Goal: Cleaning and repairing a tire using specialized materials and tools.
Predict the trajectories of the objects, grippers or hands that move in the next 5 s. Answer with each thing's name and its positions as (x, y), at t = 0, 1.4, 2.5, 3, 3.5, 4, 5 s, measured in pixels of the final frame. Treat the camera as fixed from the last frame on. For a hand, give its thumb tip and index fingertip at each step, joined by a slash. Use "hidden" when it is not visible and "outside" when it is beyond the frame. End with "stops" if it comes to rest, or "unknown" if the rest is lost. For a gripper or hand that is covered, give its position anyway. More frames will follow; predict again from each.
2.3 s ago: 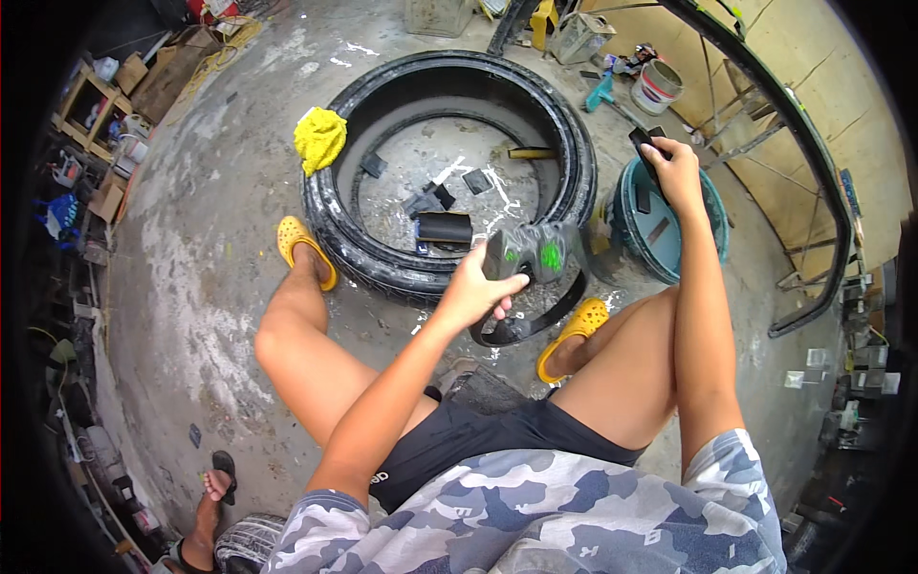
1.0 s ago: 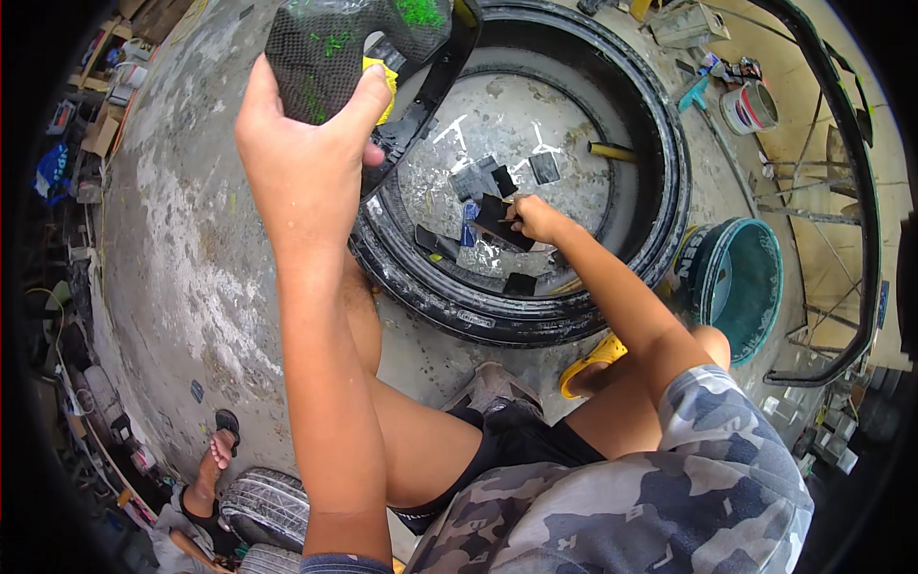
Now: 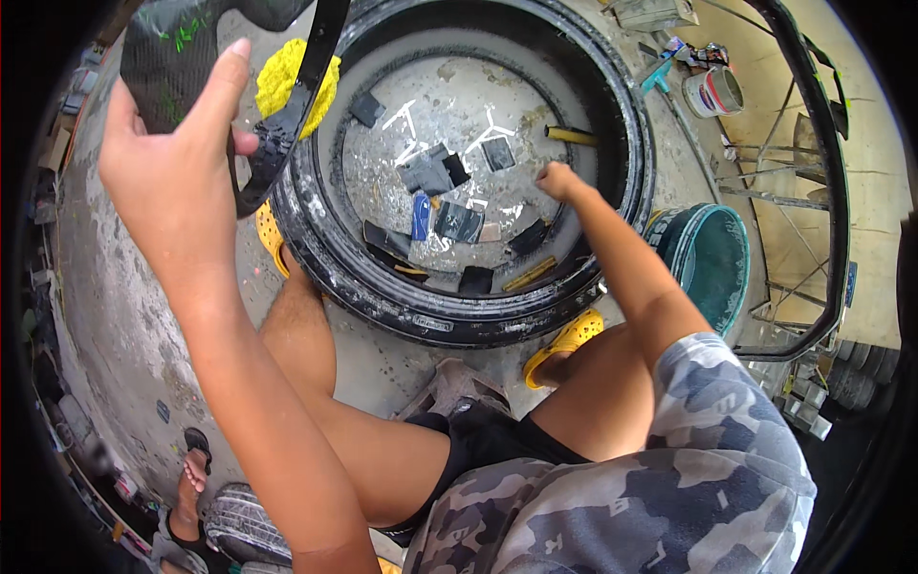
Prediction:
curved carbon-fibre trim with green marks: (215, 50) hidden (357, 43) (466, 37) (730, 161) (675, 237) (677, 242)
flat yellow stick: (529, 274) (526, 280) (547, 226) (550, 269) hidden hidden hidden
left hand: (247, 48)/(214, 53) (335, 63)/(311, 31) (355, 56)/(302, 20) (463, 64)/(424, 18) (519, 145)/(507, 71) (439, 184)/(432, 166) (388, 187)/(380, 174)
right hand: (531, 187)/(531, 184) (544, 271)/(542, 270) (580, 205)/(559, 192) (576, 182)/(577, 138) (749, 202)/(765, 191) (678, 246)/(684, 256) (687, 266)/(694, 261)

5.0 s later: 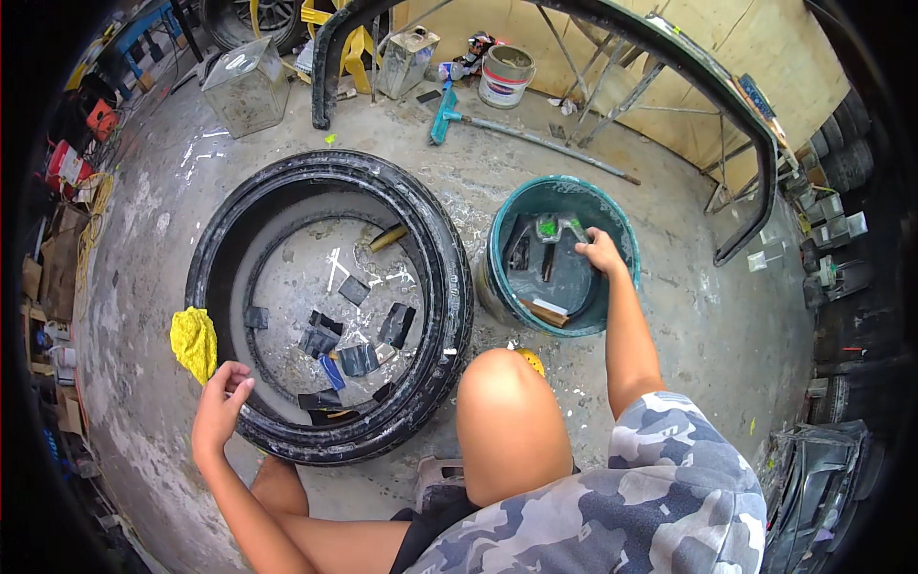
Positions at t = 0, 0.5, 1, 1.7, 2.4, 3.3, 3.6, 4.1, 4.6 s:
curved carbon-fibre trim with green marks: (552, 235) (542, 231) (541, 240) (312, 148) (276, 249) (319, 297) (322, 293) (321, 337) (356, 300)
left hand: (250, 384)/(245, 378) (261, 395)/(255, 388) (263, 390)/(256, 383) (335, 329)/(339, 313) (283, 320)/(284, 308) (311, 281)/(301, 270) (319, 300)/(315, 299) (346, 317)/(314, 291) (321, 273)/(326, 276)
right hand: (574, 248)/(584, 235) (559, 238)/(578, 226) (561, 250)/(573, 242) (399, 161)/(417, 163) (335, 206)/(353, 220) (417, 195)/(417, 198) (427, 247)/(427, 248) (446, 243)/(442, 245) (350, 227)/(341, 235)

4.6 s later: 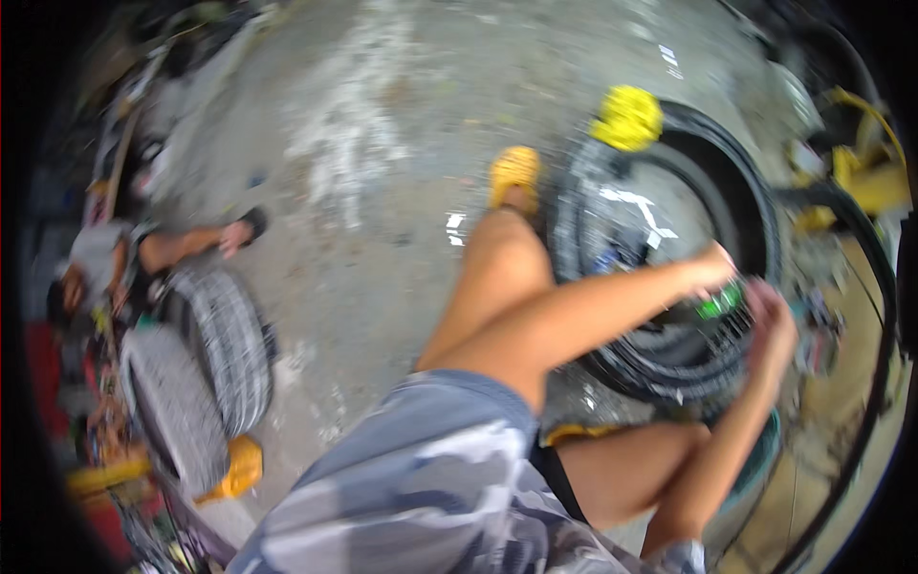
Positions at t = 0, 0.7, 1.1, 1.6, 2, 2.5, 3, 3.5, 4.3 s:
curved carbon-fibre trim with green marks: (713, 309) (738, 285) (749, 299) (754, 307) (761, 314) (765, 314) (762, 317) (753, 282) (722, 213)
left hand: (732, 274)/(729, 279) (742, 296)/(746, 283) (748, 295)/(743, 295) (760, 295)/(752, 307) (750, 325)/(755, 321) (760, 306)/(754, 319) (742, 338)/(754, 319) (747, 313)/(756, 269) (709, 235)/(729, 185)
right hand: (776, 308)/(764, 294) (767, 283)/(742, 268) (776, 297)/(752, 293) (783, 301)/(757, 296) (791, 307)/(766, 305) (791, 309)/(763, 302) (790, 308)/(764, 302) (787, 295)/(745, 279) (584, 335)/(587, 328)

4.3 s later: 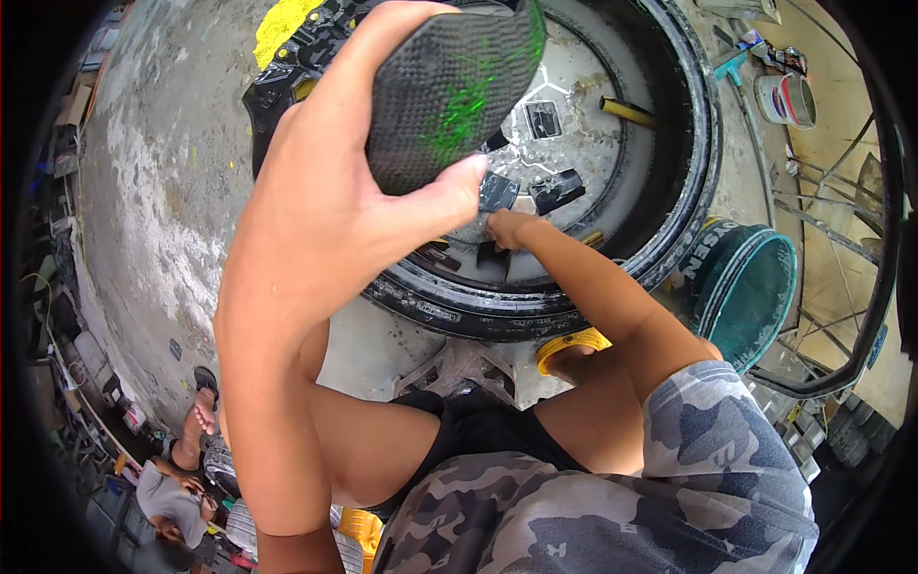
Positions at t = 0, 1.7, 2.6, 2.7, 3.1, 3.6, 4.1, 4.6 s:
curved carbon-fibre trim with green marks: (452, 93) hidden (488, 96) (496, 95) (440, 94) (461, 150) (571, 198) (584, 190)
stick with black sandpaper wrap: hidden hidden hidden hidden (503, 169) (631, 225) (630, 185) (661, 190)
left hand: (453, 165)/(425, 21) (574, 130)/outside (518, 221)/(471, 37) (526, 223)/(478, 31) (518, 170)/outside (593, 282)/(576, 162) (622, 160)/(612, 192) (639, 163)/(631, 199)
right hand: (497, 250)/(497, 237) (447, 197)/(430, 183) (432, 238)/(416, 214) (432, 238)/(416, 213) (487, 187)/(495, 172) (682, 216)/(702, 194) (630, 180)/(666, 157) (651, 196)/(688, 183)

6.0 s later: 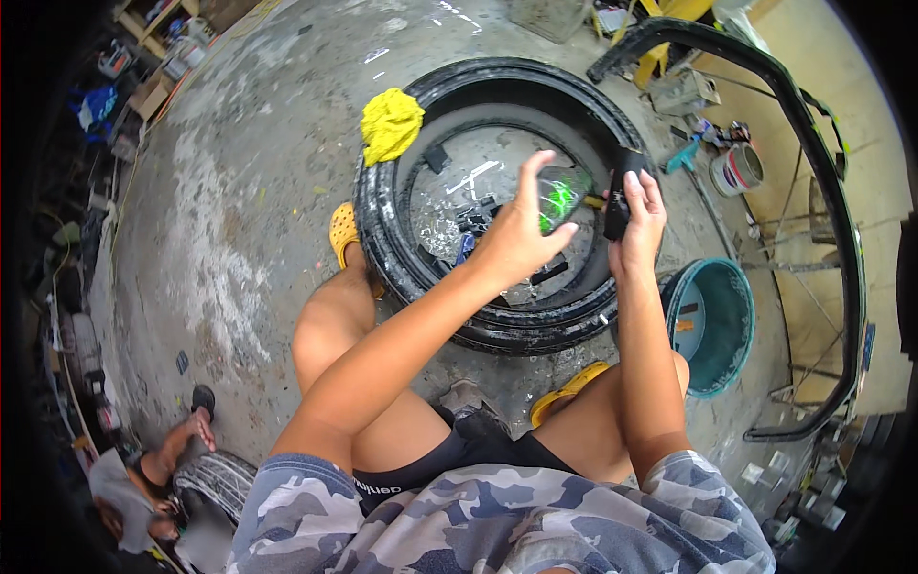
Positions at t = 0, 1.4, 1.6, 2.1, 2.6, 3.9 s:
curved carbon-fibre trim with green marks: (556, 198) (542, 331) (541, 335) (541, 337) (540, 335) (523, 332)
stick with black sandpaper wrap: (622, 194) (576, 321) (578, 310) (575, 326) (576, 302) (556, 340)
left hand: (573, 218)/(550, 145) (533, 364)/(533, 319) (531, 366)/(528, 323) (526, 369)/(525, 323) (521, 370)/(522, 322) (526, 369)/(487, 347)
right hand: (630, 175)/(624, 167) (577, 335)/(580, 317) (577, 338)/(578, 321) (573, 333)/(573, 315) (571, 317)/(571, 300) (561, 348)/(559, 328)

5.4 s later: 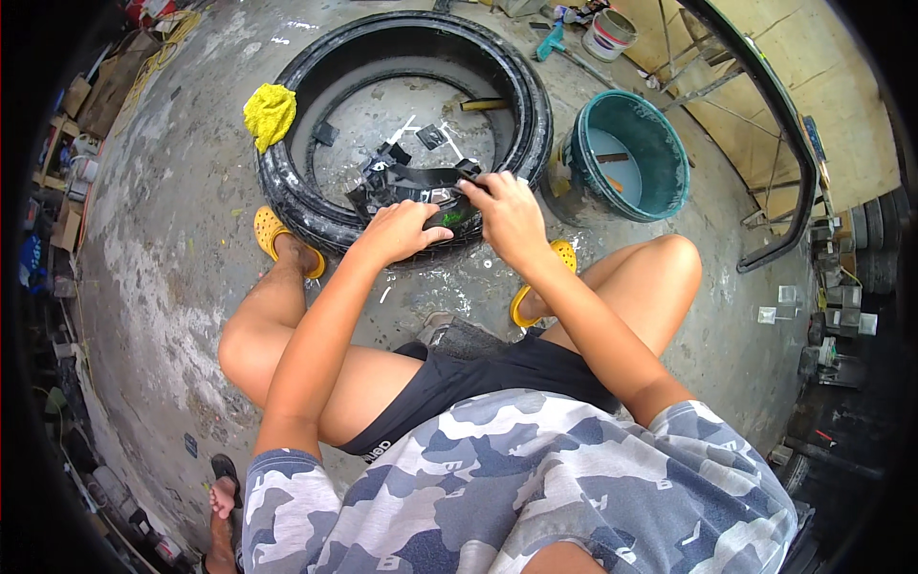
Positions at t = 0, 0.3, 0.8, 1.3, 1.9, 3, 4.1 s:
curved carbon-fibre trim with green marks: (442, 210) (446, 205) (450, 203) (406, 107) (399, 104) (611, 179) (645, 150)
stick with black sandpaper wrap: (470, 175) (473, 173) (485, 141) (564, 89) (472, 108) (411, 151) (411, 151)
left hand: (450, 238)/(431, 221) (456, 234)/(437, 215) (453, 235)/(433, 212) (389, 164)/(357, 146) (360, 125)/(364, 96) (365, 160)/(358, 160) (398, 163)/(387, 165)
right hand: (486, 210)/(466, 184) (486, 210)/(467, 183) (492, 169)/(483, 151) (561, 83)/(566, 77) (472, 114)/(477, 100) (622, 175)/(624, 173) (688, 113)/(687, 117)

